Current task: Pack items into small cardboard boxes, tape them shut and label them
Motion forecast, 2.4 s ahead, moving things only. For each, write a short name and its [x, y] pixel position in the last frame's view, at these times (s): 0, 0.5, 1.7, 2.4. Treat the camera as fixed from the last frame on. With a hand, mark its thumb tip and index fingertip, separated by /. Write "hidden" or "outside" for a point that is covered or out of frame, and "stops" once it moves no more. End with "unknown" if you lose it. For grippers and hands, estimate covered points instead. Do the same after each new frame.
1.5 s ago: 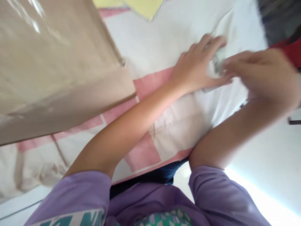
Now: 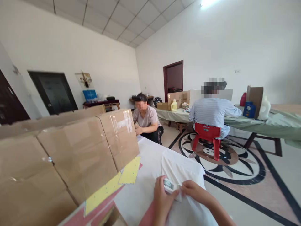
left hand: [175, 190]/[167, 178] [174, 190]/[167, 178] [171, 184]/[165, 177] [170, 183]/[165, 177]
right hand: [178, 187]/[186, 195] [182, 190]/[186, 194] [181, 192]/[187, 196] [184, 194]/[189, 194]

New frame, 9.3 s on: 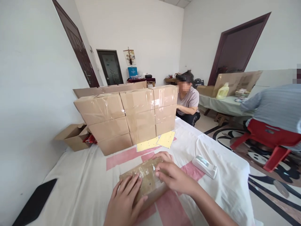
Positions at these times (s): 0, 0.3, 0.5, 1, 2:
strip of clear tape: [148, 171] [148, 172] [147, 173] [144, 179] [142, 175]
right hand: [156, 174]/[157, 178] [153, 166]/[155, 171] [151, 166]/[151, 170] [148, 173]/[151, 176] [147, 175]/[148, 174]

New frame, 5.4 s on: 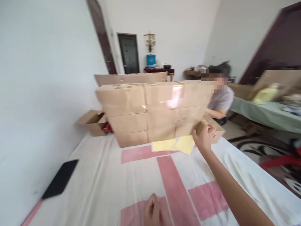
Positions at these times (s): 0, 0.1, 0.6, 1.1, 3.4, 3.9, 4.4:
small cardboard box with torn flaps: [94, 123] [94, 123] [95, 122] [97, 126] [165, 178] [171, 180] [177, 183]
red snack packet: [108, 127] [108, 127] [108, 127] [107, 130] outside outside [166, 184]
left hand: [159, 197]/[159, 213] [139, 183]/[136, 196] [98, 127]/[80, 130] [83, 132]/[90, 133] [144, 180]/[150, 180] unknown
right hand: [191, 130]/[200, 123] [164, 138]/[164, 131] [104, 140]/[108, 130] [108, 137]/[106, 132] outside/[170, 210] outside [172, 198]/[167, 191]

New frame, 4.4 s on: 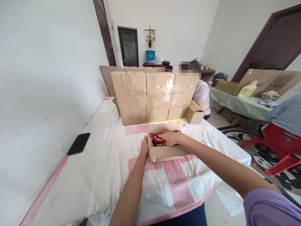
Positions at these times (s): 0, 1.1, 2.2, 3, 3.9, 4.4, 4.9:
small cardboard box with torn flaps: [167, 144] [168, 147] [168, 149] [167, 147] [166, 149] stops
red snack packet: [159, 139] [164, 145] hidden hidden hidden hidden hidden
left hand: [146, 134]/[152, 140] [146, 134]/[152, 135] [151, 139]/[154, 141] [147, 141]/[148, 138] [147, 138]/[147, 137] [147, 139]/[147, 139] [149, 139]/[149, 142]
right hand: [162, 147]/[159, 143] [183, 135]/[180, 133] [197, 149]/[195, 143] unknown

